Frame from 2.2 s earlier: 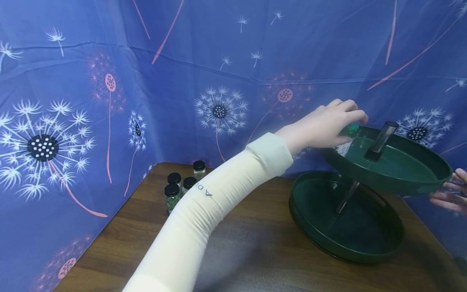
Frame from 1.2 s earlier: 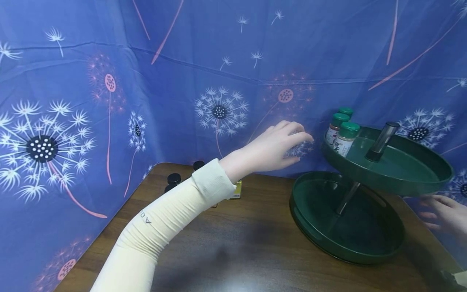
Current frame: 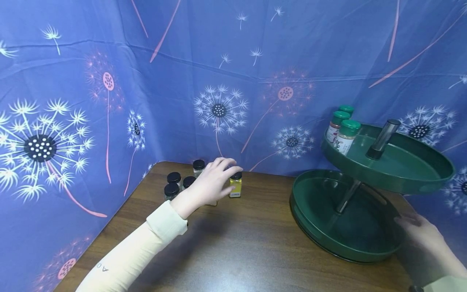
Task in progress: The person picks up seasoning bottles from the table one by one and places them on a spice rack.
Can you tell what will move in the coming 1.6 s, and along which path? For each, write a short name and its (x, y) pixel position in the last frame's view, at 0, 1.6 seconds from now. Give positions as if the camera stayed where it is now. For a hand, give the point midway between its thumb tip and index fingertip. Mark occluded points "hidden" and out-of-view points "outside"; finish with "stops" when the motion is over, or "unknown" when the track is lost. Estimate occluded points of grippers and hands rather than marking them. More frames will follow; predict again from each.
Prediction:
brown spice jar with black lid: (212, 202) (213, 192)
left hand: (243, 179) (223, 194)

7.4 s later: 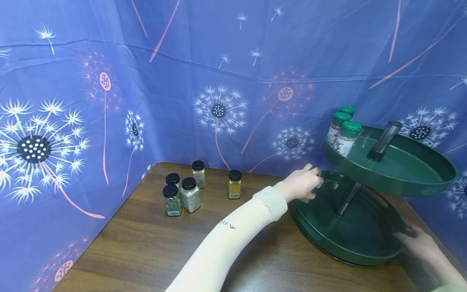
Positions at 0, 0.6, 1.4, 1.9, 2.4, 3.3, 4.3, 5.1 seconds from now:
left hand: (323, 194) (320, 198) (320, 198) (326, 192) (308, 179) (263, 176) (249, 182) (249, 184)

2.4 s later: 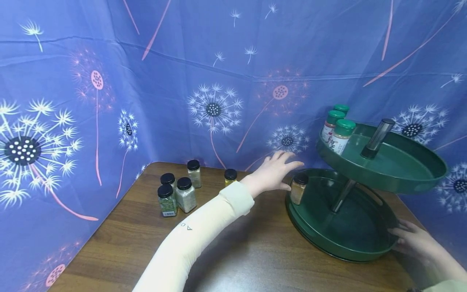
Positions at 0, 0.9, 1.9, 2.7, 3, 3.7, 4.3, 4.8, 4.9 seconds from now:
yellow spice jar with black lid: (230, 178) (230, 178) (231, 185) (231, 186) (231, 186) (231, 185) (234, 181) (240, 175) (241, 174)
left hand: (304, 178) (259, 175) (245, 181) (245, 183) (244, 184) (244, 183) (248, 176) (253, 170) (254, 170)

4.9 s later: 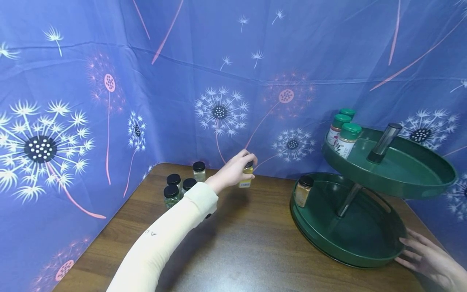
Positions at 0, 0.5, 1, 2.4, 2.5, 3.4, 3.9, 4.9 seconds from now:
yellow spice jar with black lid: (247, 175) (258, 173) (274, 174) (307, 192) (309, 194) (310, 205) stops
left hand: (260, 172) (272, 169) (290, 170) (328, 190) (330, 192) (328, 205) (327, 206) (322, 201)
right hand: (418, 236) (418, 236) (417, 235) (418, 235) (417, 235) (418, 238) (419, 236) (411, 219)

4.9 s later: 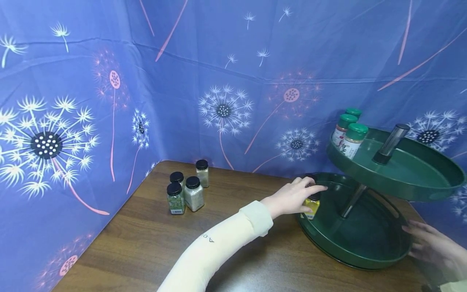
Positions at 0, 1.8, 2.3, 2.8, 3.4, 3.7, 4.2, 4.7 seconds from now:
yellow spice jar with black lid: (312, 207) (309, 194) stops
left hand: (326, 202) (250, 196) (228, 193) (208, 193) (192, 194) (190, 194) (188, 200) (188, 204)
right hand: (417, 221) (413, 218) (418, 226) (422, 229) (422, 233) stops

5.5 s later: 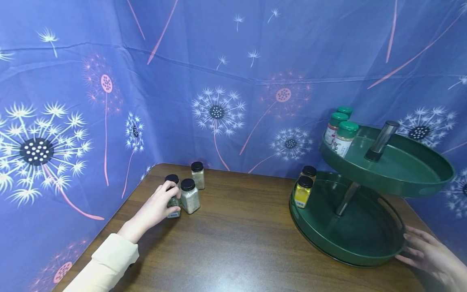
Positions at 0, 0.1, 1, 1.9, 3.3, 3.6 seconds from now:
green herb jar with black lid: (173, 204) (173, 203) (174, 188) (190, 174) (240, 165) (250, 163)
left hand: (181, 205) (182, 204) (183, 187) (203, 172) (256, 165) (266, 163)

